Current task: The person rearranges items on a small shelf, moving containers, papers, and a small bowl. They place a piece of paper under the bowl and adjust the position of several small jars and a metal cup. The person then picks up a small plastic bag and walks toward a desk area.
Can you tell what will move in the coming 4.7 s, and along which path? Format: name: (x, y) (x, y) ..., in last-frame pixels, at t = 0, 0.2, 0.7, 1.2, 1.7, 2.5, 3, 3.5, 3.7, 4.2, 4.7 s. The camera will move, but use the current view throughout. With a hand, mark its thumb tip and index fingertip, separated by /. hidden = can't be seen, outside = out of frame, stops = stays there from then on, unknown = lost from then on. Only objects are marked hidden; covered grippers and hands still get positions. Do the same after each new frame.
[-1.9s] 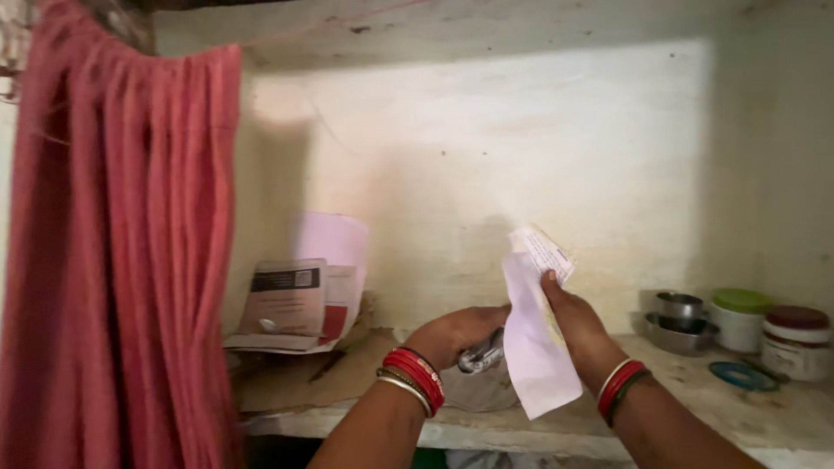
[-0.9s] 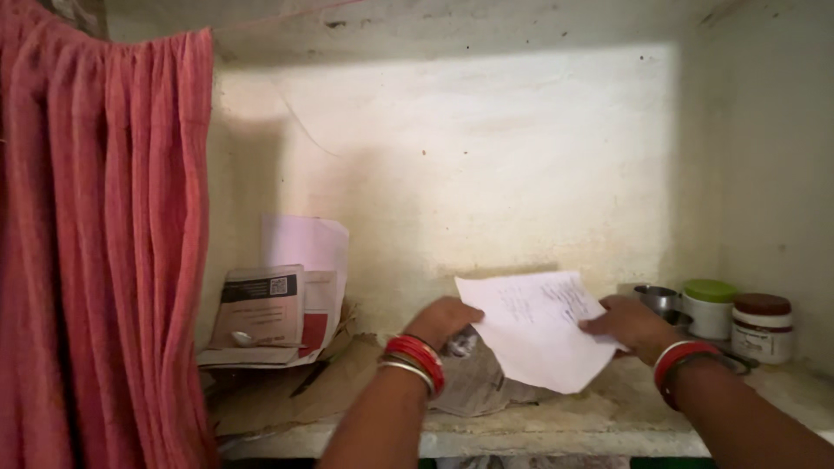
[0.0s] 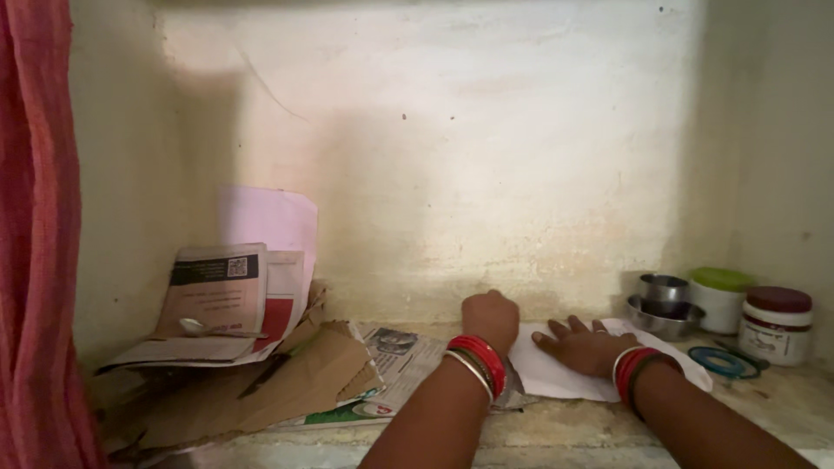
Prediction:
white paper sheet: (593, 365) (596, 355) (612, 368) stops
crumpled printed wrapper: hidden hidden (564, 324) (583, 326) (591, 327) (605, 328) stops
torn newspaper sheet: (414, 365) (414, 365) (414, 365) (414, 365) (414, 365) (414, 365) (455, 379) (434, 308) (424, 246) (472, 317) (475, 350)
left hand: (507, 318)/(504, 318) (524, 286)/(516, 282) (558, 308)/(550, 299) (560, 299)/(547, 301) (555, 356)/(540, 355) (406, 428)/(388, 355) (401, 420)/(399, 351) (400, 351)/(397, 309) (368, 259)/(332, 243) (388, 245)/(378, 240) (389, 312)/(383, 305)
right hand: (539, 354)/(535, 333) (533, 348)/(528, 334) (591, 285)/(594, 277) (595, 314)/(598, 314) (575, 335)/(570, 325) (454, 370)/(478, 347) (450, 354)/(458, 346) (438, 273)/(416, 247) (440, 225)/(434, 220) (485, 257)/(487, 249) (523, 309)/(521, 303)

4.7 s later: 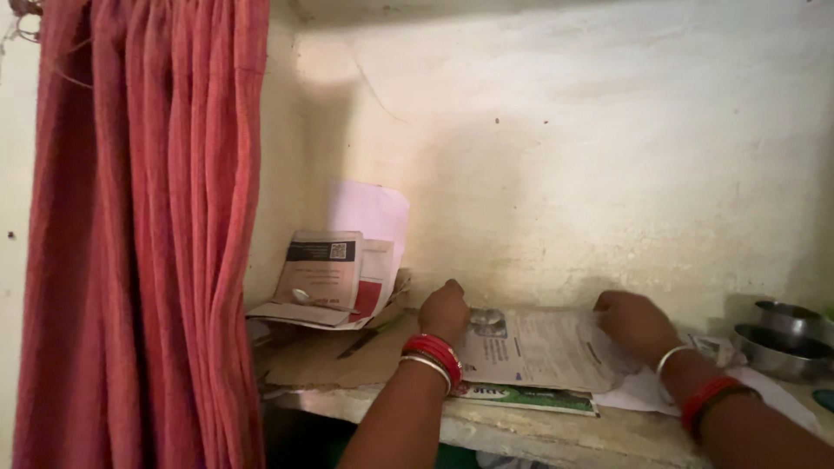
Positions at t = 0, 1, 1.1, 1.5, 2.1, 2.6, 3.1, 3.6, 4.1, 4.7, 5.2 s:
brown paper bowl: hidden hidden hidden hidden hidden (366, 295) (345, 264) (391, 280) (537, 285) (644, 325) (644, 338)
stack of printed leaflets: (326, 279) (326, 279) (326, 279) (326, 279) (326, 279) (331, 280) (334, 266) (339, 267) (328, 284) stops
left hand: (464, 303)/(459, 296) (495, 306)/(491, 297) (529, 329)/(522, 310) (546, 352)/(534, 327) (392, 282)/(399, 274) (335, 298)/(330, 284) (324, 290)/(328, 277) (324, 290)/(318, 291) (474, 339)/(466, 291) (590, 293)/(573, 311) (556, 353)/(548, 340)
right hand: (604, 317)/(602, 311) (602, 319)/(600, 308) (571, 329)/(572, 313) (563, 343)/(564, 334) (543, 283)/(562, 298) (405, 318)/(390, 291) (406, 286)/(404, 268) (475, 300)/(477, 285) (586, 304)/(603, 309) (683, 306)/(685, 351) (670, 327)/(665, 342)

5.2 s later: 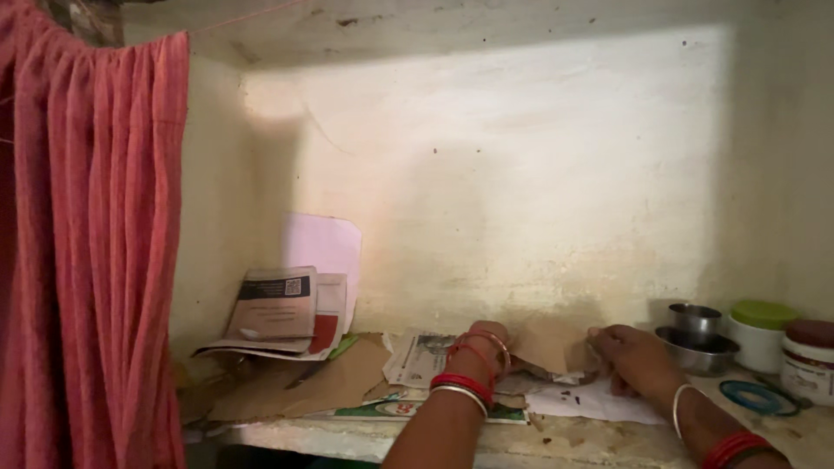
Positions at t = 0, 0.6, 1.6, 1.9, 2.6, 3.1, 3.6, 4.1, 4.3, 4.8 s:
brown paper bowl: (554, 344) (556, 314) (553, 311) (556, 322) (490, 339) (484, 347) stops
small red scrap: hidden (600, 374) (604, 376) (605, 374) hidden hidden hidden (620, 418) (624, 424) (629, 413)
small round whitish piece: (567, 378) (567, 378) (567, 378) (567, 378) (567, 378) (567, 378) (555, 395) (580, 406) (580, 406) hidden
left hand: (503, 365)/(497, 353) (509, 298)/(505, 289) (504, 285)/(518, 285) (532, 288)/(519, 283) (455, 313)/(435, 310) (510, 319)/(507, 317) (503, 399)/(502, 387) (530, 385)/(538, 380) (536, 411)/(545, 412) (536, 430)/(539, 424)
right hand: (594, 332)/(594, 347) (602, 338)/(602, 307) (602, 335)/(599, 314) (601, 335)/(600, 318) (609, 385)/(595, 376) (611, 396)/(611, 396) (566, 391)/(563, 384) (586, 397)/(593, 396) (587, 399)/(592, 399) (578, 399)/(571, 398)

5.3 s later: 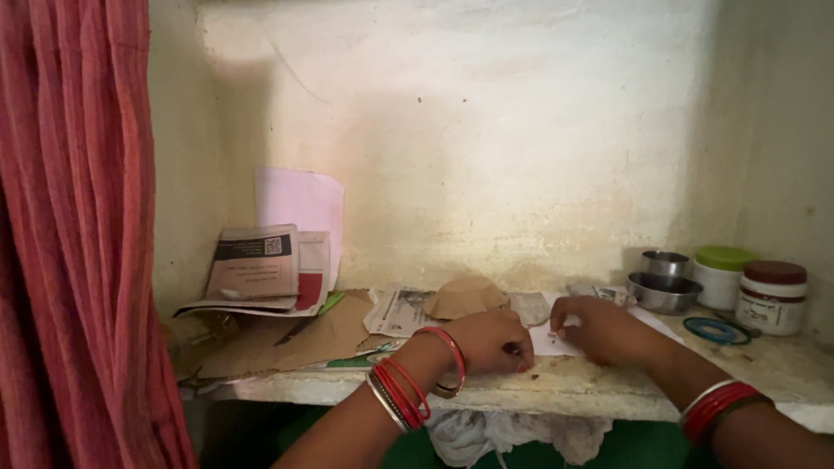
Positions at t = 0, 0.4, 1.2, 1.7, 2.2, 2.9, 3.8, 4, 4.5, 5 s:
small red scrap: (609, 339) (612, 332) (585, 307) (572, 308) (587, 322) (612, 347) hidden hidden (570, 305) (564, 306)
left hand: (522, 368)/(524, 364) (559, 299)/(553, 301) (544, 286)/(534, 286) (523, 282)/(528, 269) (519, 344)/(510, 340) (536, 361)/(543, 353) (535, 360)/(536, 358) (522, 311)/(521, 304) (538, 277)/(528, 276) (540, 282)/(528, 280)
right hand: (556, 334)/(556, 329) (585, 310)/(577, 306) (567, 282)/(565, 280) (567, 295)/(557, 291) (592, 345)/(582, 346) (589, 344)/(586, 340) (560, 367)/(559, 358) (567, 360)/(563, 354) (565, 276)/(564, 278) (554, 284)/(555, 282)

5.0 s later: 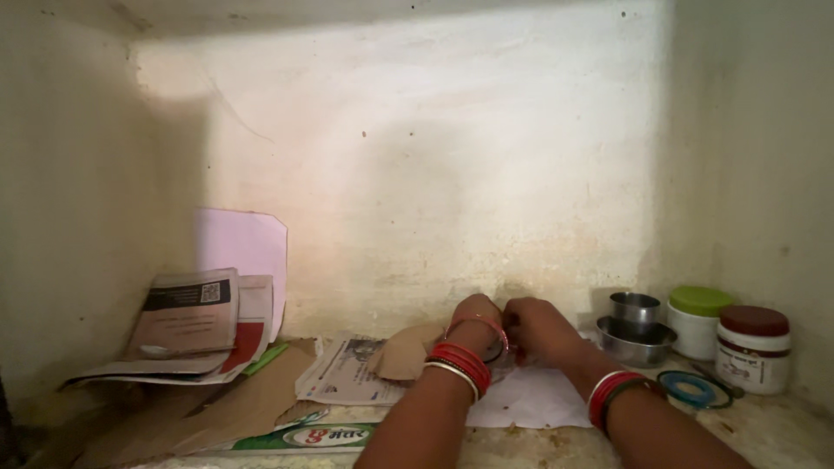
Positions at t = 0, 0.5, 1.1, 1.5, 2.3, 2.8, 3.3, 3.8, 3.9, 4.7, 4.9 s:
brown paper bowl: (409, 352) (426, 366) (426, 298) (433, 335) (440, 342) stops
small red scrap: (520, 356) (519, 358) (518, 362) (519, 358) hidden hidden (501, 373) (501, 373) (501, 373) (479, 332) (473, 321)
left hand: (498, 327)/(486, 323) (448, 371)/(431, 314) (412, 316)/(402, 285) (405, 327)/(405, 341) (410, 320)/(410, 343) (407, 331)/(412, 336) (407, 335)/(413, 335) (408, 336)/(413, 339) (408, 335)/(414, 337) (406, 333)/(412, 327) (409, 333)/(414, 324)
right hand: (507, 332)/(508, 329) (483, 344)/(481, 339) (485, 331)/(469, 307) (510, 332)/(501, 325) (488, 357)/(486, 351) (453, 326)/(448, 317) (509, 329)/(503, 324) (510, 327)/(507, 320) (496, 310)/(494, 305) (496, 360)/(499, 359) (485, 315)/(482, 312)

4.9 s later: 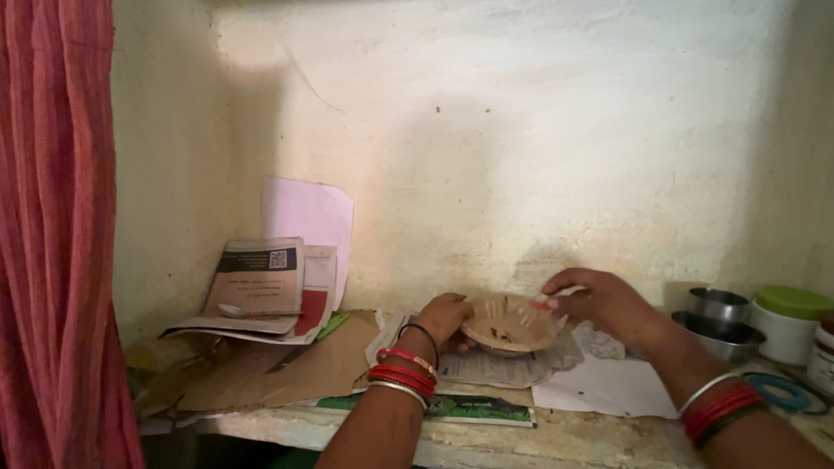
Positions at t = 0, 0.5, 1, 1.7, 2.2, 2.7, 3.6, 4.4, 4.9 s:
crumpled printed wrapper: (601, 341) (601, 341) (603, 340) (605, 338) (620, 277) (612, 318) hidden hidden hidden
brown paper bowl: (511, 324) (520, 331) (521, 330) (547, 301) (532, 309) (608, 341) (581, 319) hidden hidden
small red scrap: (540, 305) (527, 343) (527, 343) hidden hidden hidden hidden hidden hidden
stack of printed leaflets: (263, 289) (263, 289) (263, 289) (263, 289) (263, 289) (263, 289) (268, 289) (248, 278) (245, 301)
small translucent plastic cup: hidden hidden hidden hidden hidden hidden hidden (158, 357) (285, 321)
left hand: (471, 312)/(473, 303) (482, 317)/(490, 313) (486, 316)/(492, 307) (505, 289)/(507, 297) (494, 296)/(495, 305) (590, 330)/(583, 328) (238, 250)/(244, 254) (182, 259)/(191, 264) (247, 264)/(253, 269)
right hand: (559, 299)/(554, 296) (578, 423)/(575, 410) (574, 337)/(575, 334) (607, 356)/(594, 326) (610, 297)/(612, 268) (611, 332)/(602, 304) (368, 320)/(365, 293) (200, 356)/(187, 350) (330, 324)/(314, 312)

